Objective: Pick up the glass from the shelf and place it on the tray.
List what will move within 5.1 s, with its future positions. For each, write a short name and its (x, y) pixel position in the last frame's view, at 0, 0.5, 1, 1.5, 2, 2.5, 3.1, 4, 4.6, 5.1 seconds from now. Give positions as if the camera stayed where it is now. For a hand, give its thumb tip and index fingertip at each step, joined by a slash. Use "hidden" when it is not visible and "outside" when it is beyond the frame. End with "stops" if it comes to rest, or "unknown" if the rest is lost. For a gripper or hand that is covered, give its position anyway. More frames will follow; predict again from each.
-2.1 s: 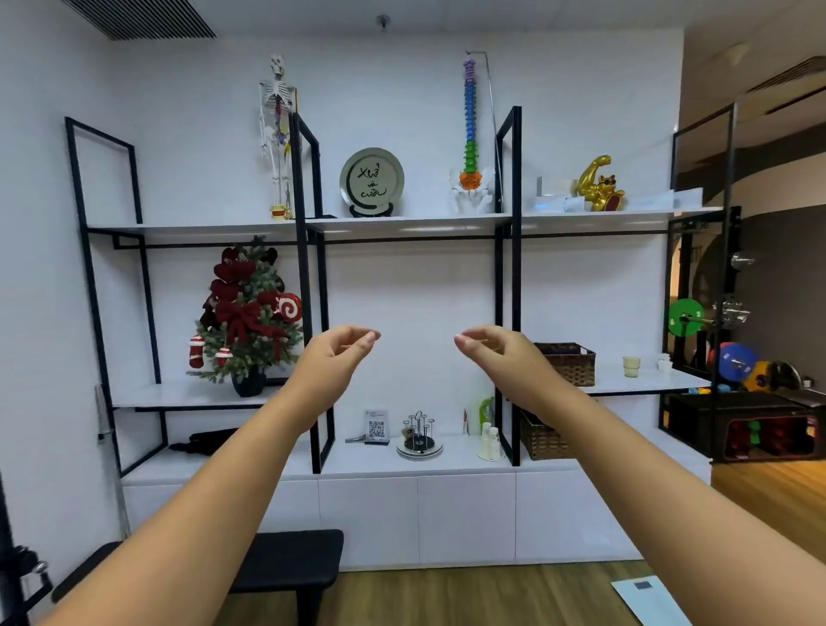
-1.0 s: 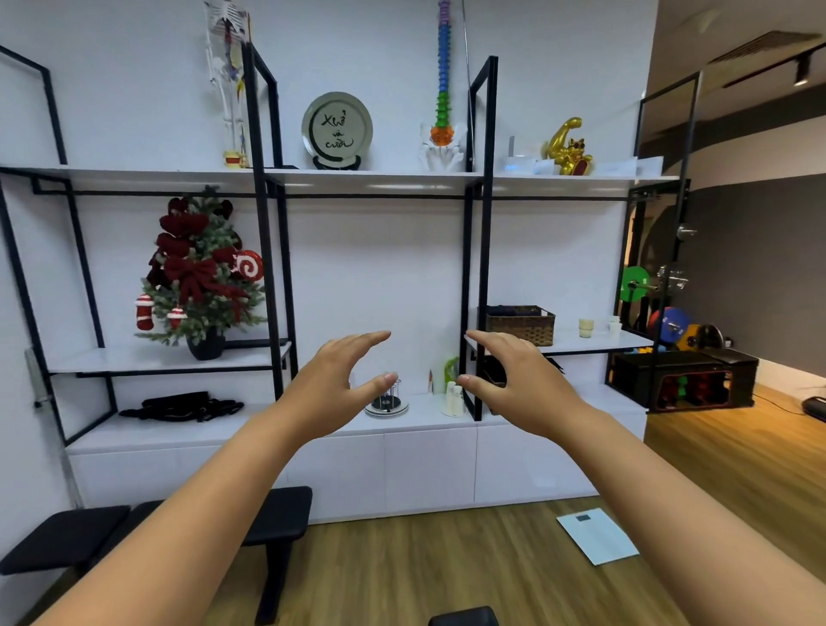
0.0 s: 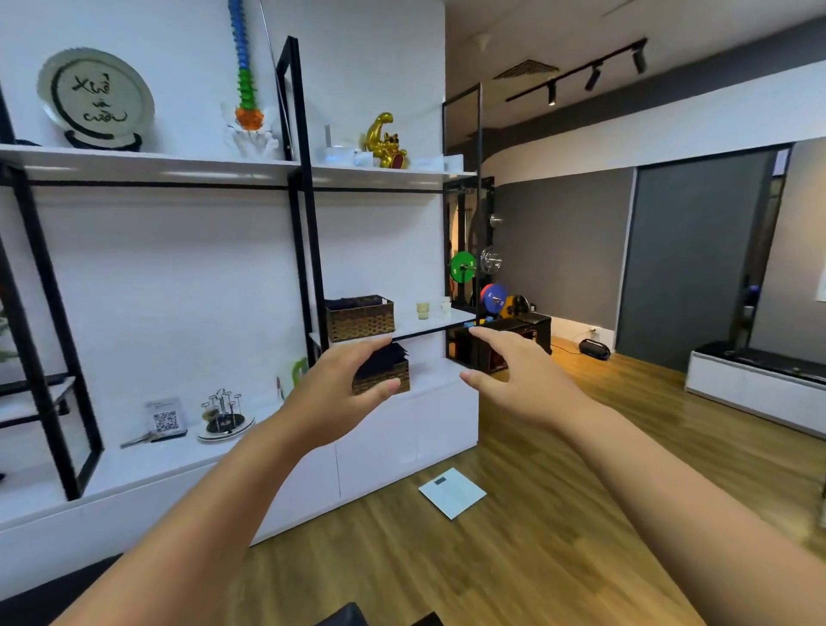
left hand: (401, 376)/(393, 331) (530, 355)/(513, 320) (537, 330)/(526, 303) (512, 301)/(508, 283) (501, 294)/(495, 280) (500, 289)/(494, 279) (465, 285)/(460, 279) (441, 291)/(436, 287) (428, 299)/(421, 293) (421, 308)/(415, 303)
right hand: (468, 366)/(476, 321) (589, 357)/(587, 319) (573, 334)/(573, 306) (542, 299)/(545, 280) (523, 293)/(523, 280) (519, 289)/(516, 278) (482, 287)/(481, 279) (454, 290)/(452, 284) (439, 297)/(439, 289) (426, 305)/(430, 297)

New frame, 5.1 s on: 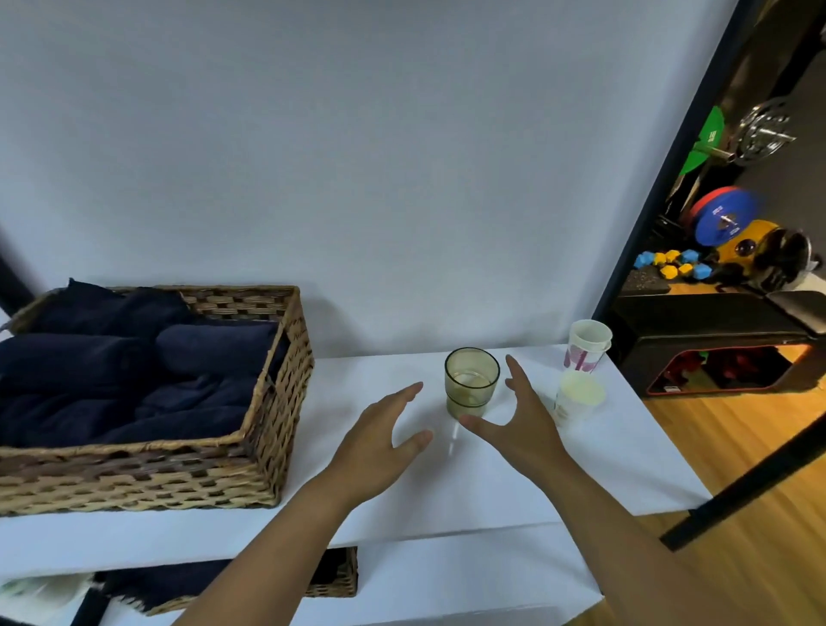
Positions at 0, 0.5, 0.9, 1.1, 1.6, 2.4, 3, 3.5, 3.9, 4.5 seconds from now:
left hand: (427, 429)/(417, 381) (435, 414)/(421, 363) (439, 420)/(422, 371) (428, 421)/(410, 373) (406, 437)/(382, 382) unknown
right hand: (458, 418)/(507, 354) (447, 407)/(492, 357) (441, 401)/(478, 363) (442, 397)/(480, 360) (441, 427)/(478, 365) unknown

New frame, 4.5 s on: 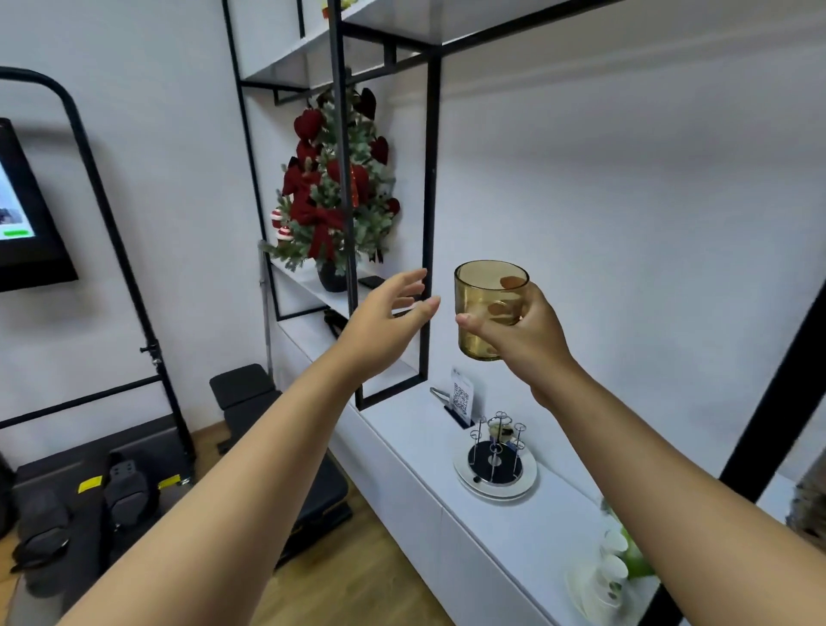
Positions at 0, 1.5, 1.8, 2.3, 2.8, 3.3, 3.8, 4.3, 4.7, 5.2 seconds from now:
amber drinking glass: (490, 308) (477, 300) (496, 314) (501, 337) (501, 358) (507, 406) (507, 438) (499, 448) (497, 462) (499, 468)
left hand: (435, 298)/(425, 271) (487, 290)/(466, 263) (499, 303)/(490, 278) (486, 338)/(491, 306) (476, 358)/(484, 329) (469, 398)/(480, 372) (472, 423)/(480, 414) (479, 435)/(484, 430) stops
right hand: (455, 315)/(493, 282) (472, 296)/(493, 293) (512, 308)/(493, 314) (510, 324)/(504, 323) (497, 342)/(498, 349) (487, 387)/(515, 387) (486, 421)/(513, 417) (481, 435)/(504, 424) (480, 447)/(502, 439) (483, 456)/(505, 447)

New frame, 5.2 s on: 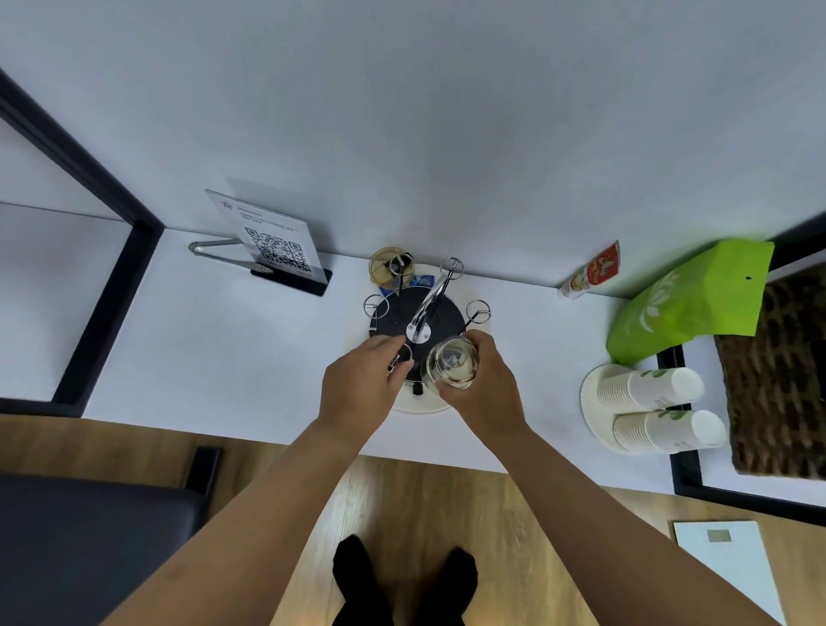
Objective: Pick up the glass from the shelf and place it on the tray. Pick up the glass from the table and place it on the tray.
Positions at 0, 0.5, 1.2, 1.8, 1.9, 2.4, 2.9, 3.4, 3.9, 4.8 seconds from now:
amber drinking glass: (452, 363) (453, 356) (462, 342) (461, 344) (461, 344) (461, 344) (461, 344) (461, 344) (461, 344) hidden
left hand: (404, 361)/(398, 338) (414, 364)/(405, 338) (429, 372)/(408, 329) (421, 367)/(378, 303) (422, 366)/(378, 302) (425, 373)/(389, 293) (499, 496)/(454, 319) unknown
right hand: (433, 383)/(460, 339) (440, 377)/(466, 324) (447, 376)/(472, 308) (421, 380)/(452, 320) (420, 380)/(451, 321) (442, 381)/(479, 302) (526, 441)/(547, 291) unknown

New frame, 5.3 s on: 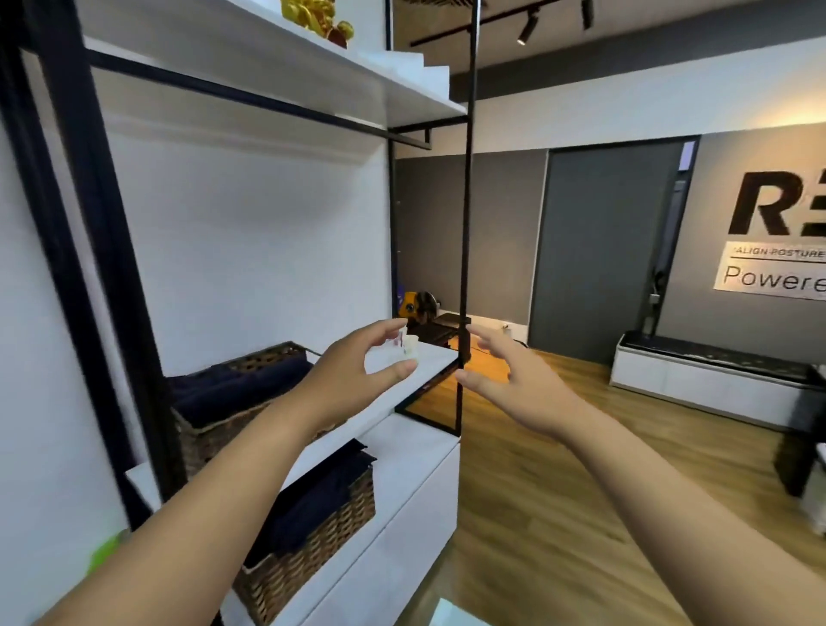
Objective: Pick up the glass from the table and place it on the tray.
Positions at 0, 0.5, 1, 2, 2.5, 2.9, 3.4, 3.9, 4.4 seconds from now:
left hand: (414, 358)/(407, 316) (524, 318)/(524, 290) (657, 330)/(664, 307) outside outside outside unknown
right hand: (457, 367)/(468, 319) (560, 333)/(575, 302) (691, 338)/(722, 314) outside outside outside unknown

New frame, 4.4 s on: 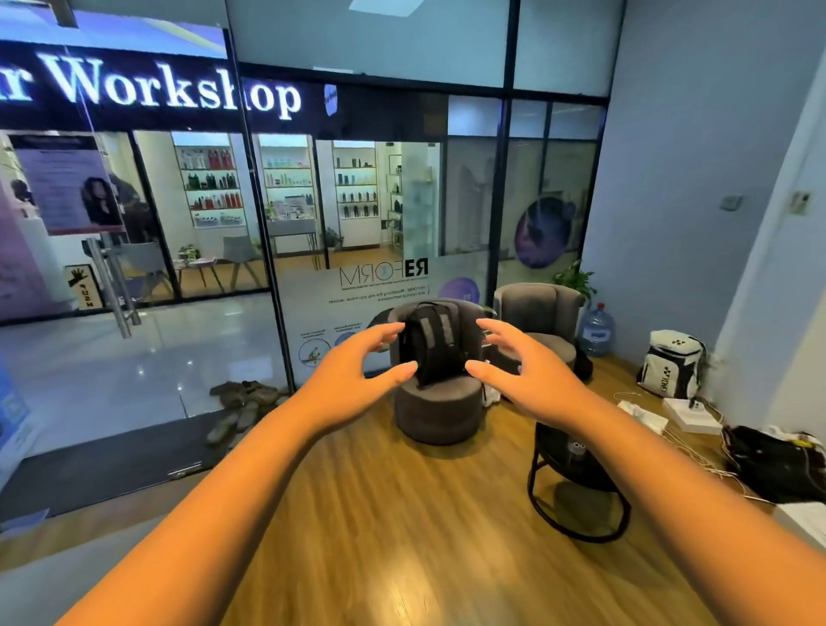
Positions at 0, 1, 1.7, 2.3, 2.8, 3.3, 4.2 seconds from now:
left hand: (413, 364)/(405, 320) (497, 300)/(492, 283) (526, 300)/(534, 292) (564, 315)/(570, 305) (594, 316)/(598, 318) (598, 338)/(603, 342) (581, 430)/(586, 422)
right hand: (468, 361)/(478, 315) (526, 308)/(536, 286) (538, 312)/(559, 295) (573, 328)/(591, 314) (595, 333)/(614, 326) (595, 348)/(618, 352) (577, 426)/(603, 429)

